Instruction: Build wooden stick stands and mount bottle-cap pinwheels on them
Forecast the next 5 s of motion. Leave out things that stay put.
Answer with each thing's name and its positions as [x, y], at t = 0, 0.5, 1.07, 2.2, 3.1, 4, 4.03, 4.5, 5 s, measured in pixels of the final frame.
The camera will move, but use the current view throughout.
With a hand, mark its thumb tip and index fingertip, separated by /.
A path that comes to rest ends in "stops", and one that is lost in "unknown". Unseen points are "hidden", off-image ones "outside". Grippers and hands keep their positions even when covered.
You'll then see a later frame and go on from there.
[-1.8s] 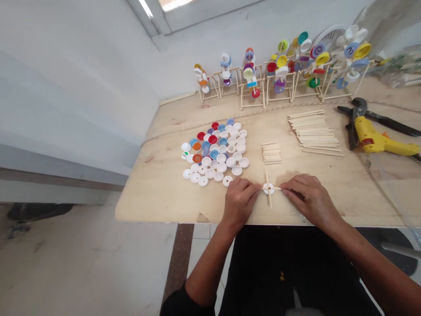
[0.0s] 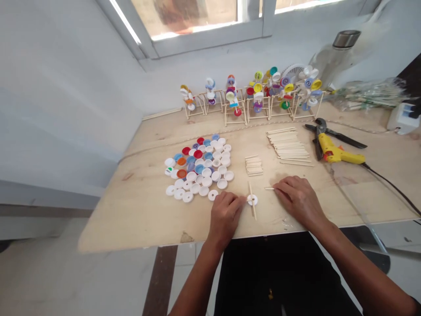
yellow hot glue gun: [335, 153] [336, 153] [358, 133] [283, 228] [281, 224] [302, 208] [304, 207] [298, 200] [296, 201]
right hand: [277, 189]/[273, 191] [343, 161]/[346, 149] [348, 144]/[347, 141] [277, 233]/[281, 237] [277, 230]/[282, 233] [289, 216]/[286, 215] [289, 216]/[286, 215] [289, 209]/[287, 211] [287, 210]/[284, 212]

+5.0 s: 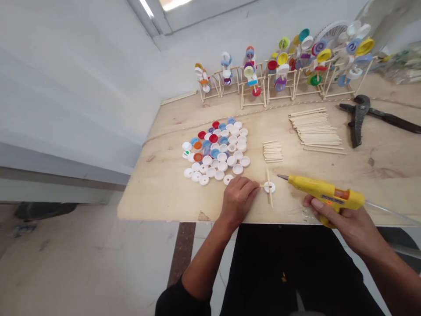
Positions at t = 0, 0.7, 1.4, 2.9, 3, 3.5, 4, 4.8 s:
yellow hot glue gun: [324, 192] [323, 193] [323, 194] [322, 194] [322, 194] [336, 191] [352, 190] [369, 187]
white bottle cap with stick spokes: [270, 187] [270, 187] [270, 187] [268, 187] [268, 187] [273, 195] [273, 198] [273, 199]
short wooden stick: [263, 186] [263, 186] [264, 187] [260, 185] [258, 184] [270, 183] [279, 188] [279, 188]
left hand: [258, 187]/[259, 190] [258, 188]/[259, 190] [257, 188]/[258, 191] [254, 191]/[257, 189] [263, 199]/[259, 200] [256, 194]/[258, 196] [258, 193]/[262, 191] [290, 172]/[292, 177]
right hand: [311, 201]/[306, 203] [310, 202]/[305, 200] [309, 202]/[306, 201] [308, 204]/[304, 201] [310, 203]/[305, 200] [321, 200]/[315, 200] [332, 197]/[325, 197] [347, 192]/[341, 192]

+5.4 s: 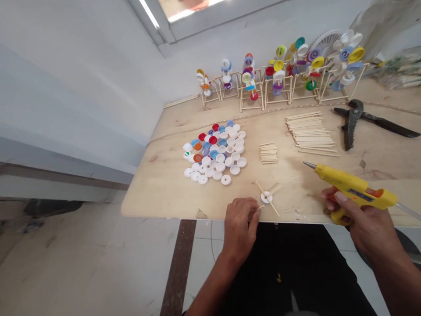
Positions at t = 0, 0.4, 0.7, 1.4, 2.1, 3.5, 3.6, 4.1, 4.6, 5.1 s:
yellow hot glue gun: [353, 187] [352, 187] [351, 187] [354, 187] [311, 205] [313, 220] stops
white bottle cap with stick spokes: [266, 197] [273, 193] [278, 190] stops
short wooden stick: [273, 188] [283, 192] [289, 192] stops
short wooden stick: [261, 207] [269, 195] [264, 195] [253, 195] [276, 210] [266, 192] stops
left hand: [255, 211]/[260, 212] [267, 201]/[272, 202] [272, 196]/[276, 196] [257, 196]/[252, 196] [280, 210]/[274, 211] [267, 197]/[269, 196] stops
right hand: [332, 194]/[328, 194] [332, 193]/[328, 192] [331, 193]/[327, 194] [334, 193]/[330, 193] [286, 210]/[292, 205] [303, 224]/[310, 230] stops

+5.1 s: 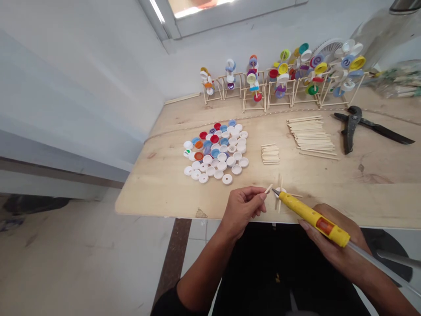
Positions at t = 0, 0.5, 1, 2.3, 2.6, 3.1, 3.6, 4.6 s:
yellow hot glue gun: [313, 219] [339, 198] [336, 198] stops
left hand: [269, 195]/[270, 195] [264, 191]/[268, 193] [267, 189]/[268, 191] [267, 189]/[269, 191] [266, 189]/[269, 191] [264, 194]/[268, 186] [269, 205]/[279, 195] [269, 205]/[283, 194]
right hand: [305, 223]/[314, 231] [323, 203]/[321, 206] [320, 203]/[318, 205] [318, 203]/[318, 205] [318, 203]/[317, 204] [319, 204]/[316, 203] stops

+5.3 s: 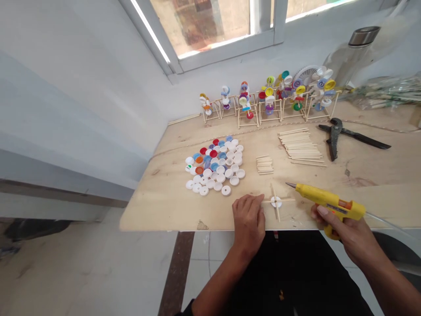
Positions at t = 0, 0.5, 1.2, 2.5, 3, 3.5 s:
yellow hot glue gun: [329, 202] [333, 202] [325, 199] [320, 201] stops
white bottle cap with stick spokes: [276, 202] [277, 204] [264, 195] [267, 191] stops
short wooden stick: [286, 199] [283, 194] [268, 184] [274, 184] stops
short wooden stick: [267, 202] [270, 213] [258, 204] [259, 198] stops
white bottle cap with center hole: [226, 190] [226, 190] [226, 190] [226, 190] [227, 189] [245, 190]
left hand: [259, 209]/[265, 197] [260, 206]/[266, 198] [255, 188]/[258, 189] [252, 202]/[253, 201] [227, 195]/[225, 185] [245, 196]/[244, 188]
right hand: [316, 207]/[313, 211] [319, 209]/[317, 213] [312, 206]/[310, 209] [308, 206]/[305, 207] [308, 209]/[305, 207] [308, 208]/[304, 210]

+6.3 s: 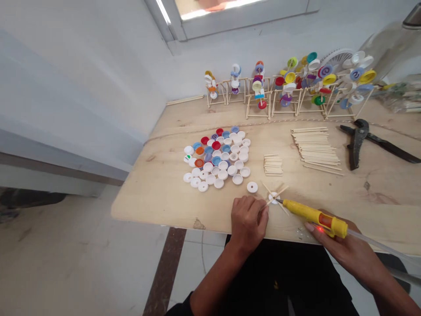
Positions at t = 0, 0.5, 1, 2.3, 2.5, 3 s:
yellow hot glue gun: [314, 218] [314, 217] [320, 215] [352, 201] [348, 201] [344, 202]
left hand: [265, 208]/[266, 210] [264, 207]/[266, 210] [263, 208]/[267, 210] [271, 178]/[271, 183] stops
right hand: [307, 226]/[309, 226] [307, 225]/[311, 229] [314, 222]/[316, 224] [336, 204]/[329, 202] [334, 206]/[326, 203] [331, 210]/[322, 204]

